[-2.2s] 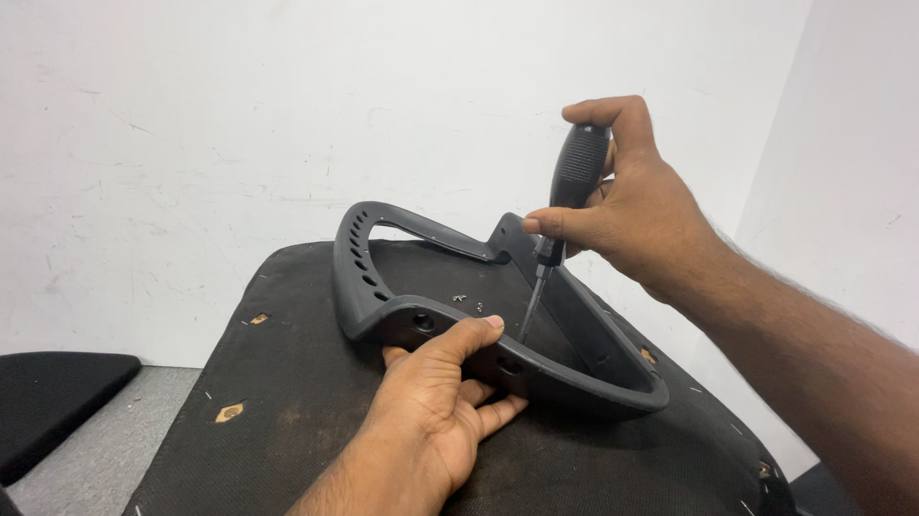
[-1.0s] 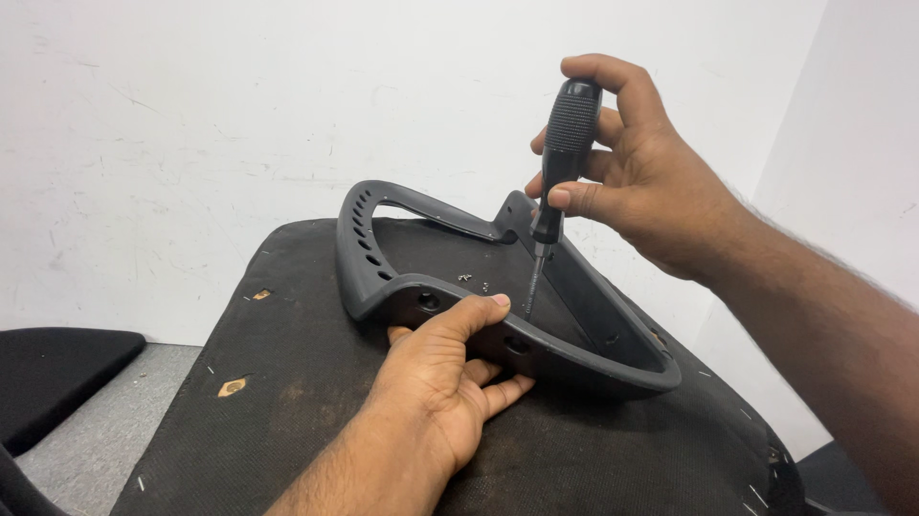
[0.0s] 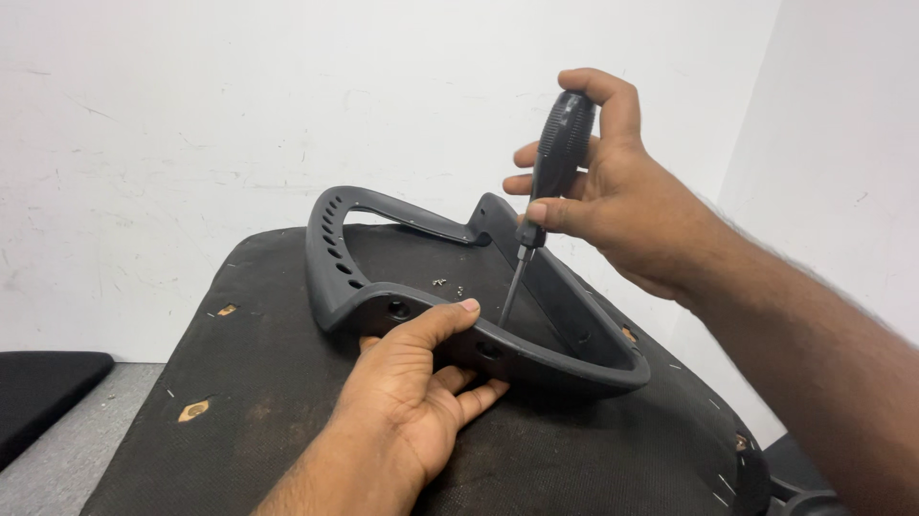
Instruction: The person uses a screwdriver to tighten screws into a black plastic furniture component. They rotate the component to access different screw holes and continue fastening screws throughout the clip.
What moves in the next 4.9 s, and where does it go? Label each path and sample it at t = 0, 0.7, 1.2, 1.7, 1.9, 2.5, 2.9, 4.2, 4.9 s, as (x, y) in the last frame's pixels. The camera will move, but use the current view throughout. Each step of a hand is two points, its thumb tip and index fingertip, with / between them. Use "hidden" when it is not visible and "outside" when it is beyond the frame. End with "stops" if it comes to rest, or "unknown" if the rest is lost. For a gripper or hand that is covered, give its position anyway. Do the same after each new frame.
black-handled screwdriver: (547, 183) (547, 183) (533, 188) (532, 186) (524, 187) (522, 180) (532, 185) (533, 189) (537, 179)
left hand: (472, 311)/(426, 333) (474, 308)/(424, 332) (475, 320)/(373, 361) (474, 316)/(388, 348) (473, 318)/(394, 351) (480, 316)/(407, 340) (477, 315)/(421, 333) stops
right hand: (526, 206)/(574, 67) (531, 207)/(575, 62) (513, 215)/(560, 85) (514, 211)/(552, 80) (498, 221)/(565, 95) (519, 196)/(538, 79) (524, 206)/(549, 85) (512, 220)/(550, 82) (515, 212)/(565, 44)

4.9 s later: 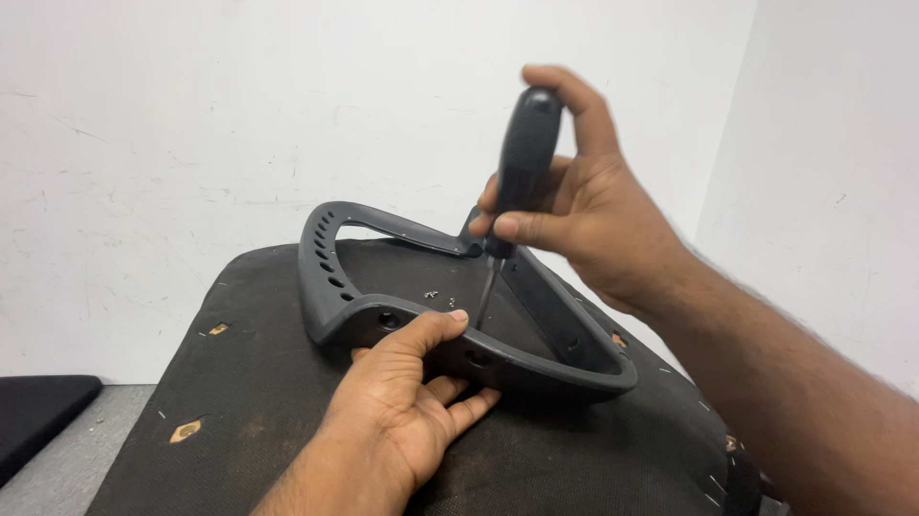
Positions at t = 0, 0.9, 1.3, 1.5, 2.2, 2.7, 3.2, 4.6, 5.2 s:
black plastic chair armrest: (415, 311) (421, 331) (384, 335) (383, 334) (396, 335) (397, 337) (389, 335) stops
black-handled screwdriver: (514, 191) (563, 332) (518, 327) (518, 317) (435, 278) (430, 282) (468, 260) (467, 329) (465, 329)
small metal screw: (452, 302) (452, 302) (452, 302) (452, 302) hidden hidden (472, 317) hidden hidden
left hand: (462, 322)/(409, 352) (391, 276)/(414, 327) (428, 293)/(460, 370) (441, 319)/(472, 377) (458, 312)/(436, 349) (459, 319)/(471, 374) (435, 297)/(430, 344) (430, 306)/(425, 357) (429, 304)/(428, 354)
right hand: (494, 224)/(534, 61) (565, 402)/(548, 365) (481, 391)/(492, 353) (491, 364)/(501, 336) (460, 307)/(441, 273) (456, 301)/(444, 279) (465, 314)/(474, 295) (482, 390)/(479, 357) (485, 388)/(470, 352)

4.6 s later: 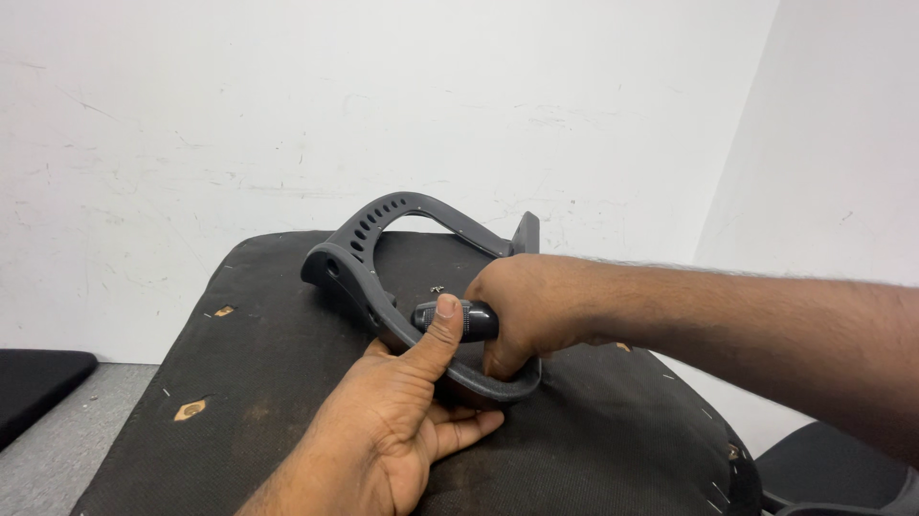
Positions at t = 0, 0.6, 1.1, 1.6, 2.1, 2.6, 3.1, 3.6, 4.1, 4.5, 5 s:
black-handled screwdriver: (478, 321) (476, 321) (467, 323) (489, 246) (528, 137) (566, 175) (527, 199) (522, 207) (502, 190) stops
left hand: (443, 296)/(434, 349) (442, 294)/(437, 345) (441, 295)/(428, 350) (448, 294)/(443, 339) (448, 297)/(442, 343) (453, 286)/(457, 345) (456, 281)/(450, 343) (460, 284)/(450, 341) (457, 287)/(452, 342) (458, 284)/(451, 335) (456, 284)/(435, 337)
right hand: (492, 382)/(488, 350) (495, 381)/(479, 344) (494, 386)/(473, 332) (469, 289)/(472, 251) (499, 148)/outside (514, 191)/(668, 82) (544, 149)/(591, 79) (538, 167)/(586, 91) (510, 208)/(539, 80) (465, 213)/(507, 72) (469, 207)/(501, 50)

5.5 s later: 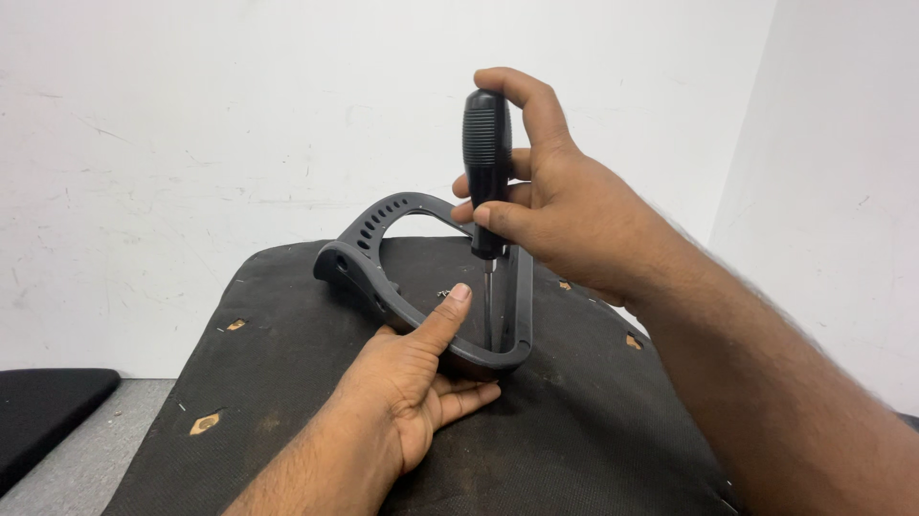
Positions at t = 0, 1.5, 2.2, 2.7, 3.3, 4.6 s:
black-handled screwdriver: (488, 189) (504, 196) (501, 199) (505, 200) (516, 190) (518, 199)
right hand: (466, 206)/(489, 60) (478, 219)/(508, 78) (484, 240)/(520, 108) (476, 241)/(522, 100) (506, 210)/(537, 78) (485, 227)/(533, 94)

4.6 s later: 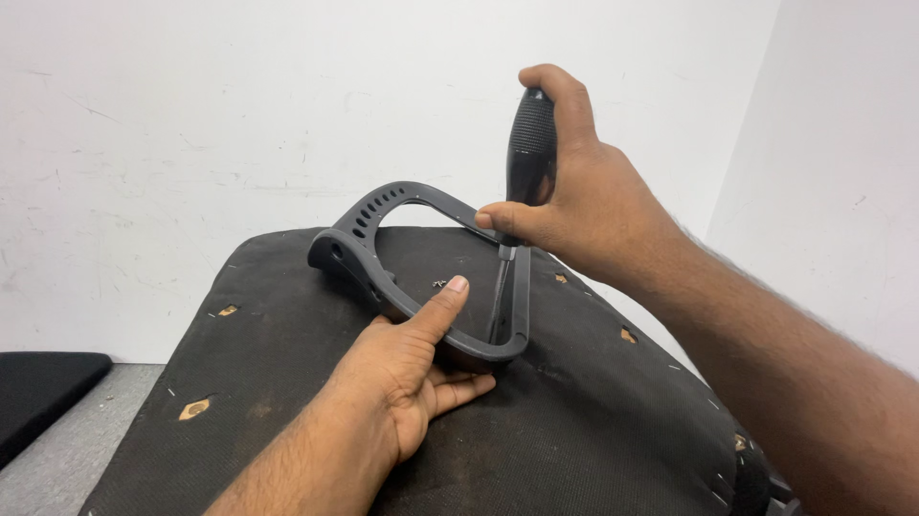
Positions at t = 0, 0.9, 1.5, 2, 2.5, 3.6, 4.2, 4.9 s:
black-handled screwdriver: (523, 186) (488, 196) (501, 190) (529, 190) (522, 210) (528, 214) (528, 198) (522, 203)
left hand: (453, 278)/(439, 325) (460, 278)/(453, 325) (461, 276)/(457, 321) (463, 277)/(459, 330) (457, 283)/(453, 330) stops
right hand: (489, 215)/(540, 78) (501, 222)/(480, 73) (474, 223)/(488, 68) (624, 66)/(572, 84) (558, 16)/(558, 124) (544, 74)/(566, 119) (531, 63)/(526, 129) (537, 59)/(526, 96)

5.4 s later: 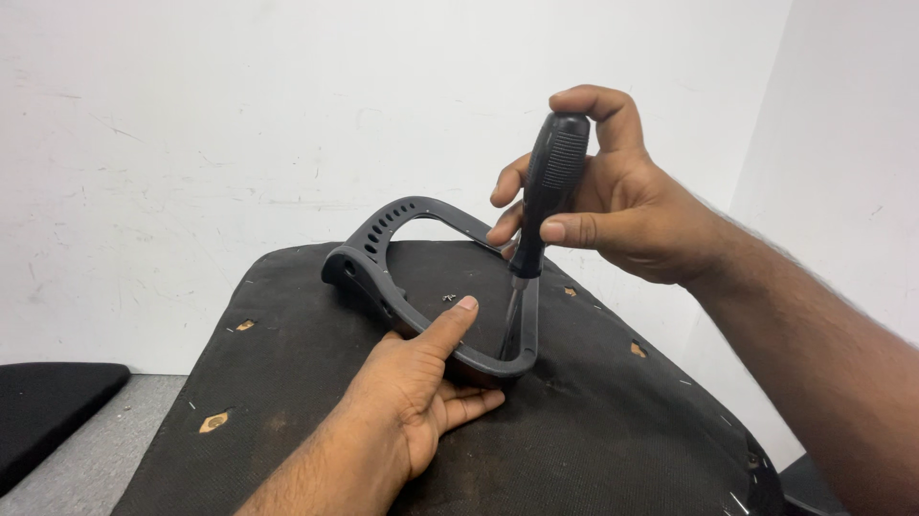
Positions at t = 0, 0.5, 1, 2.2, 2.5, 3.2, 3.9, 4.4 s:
black-handled screwdriver: (538, 215) (537, 207) (536, 211) (525, 202) (526, 205) (509, 204) (513, 202) (518, 209)
right hand: (552, 225)/(557, 94) (512, 236)/(568, 111) (534, 238)/(560, 99) (514, 230)/(557, 80) (512, 229)/(556, 82) (491, 239)/(535, 85) (502, 241)/(532, 87) (523, 237)/(543, 94)

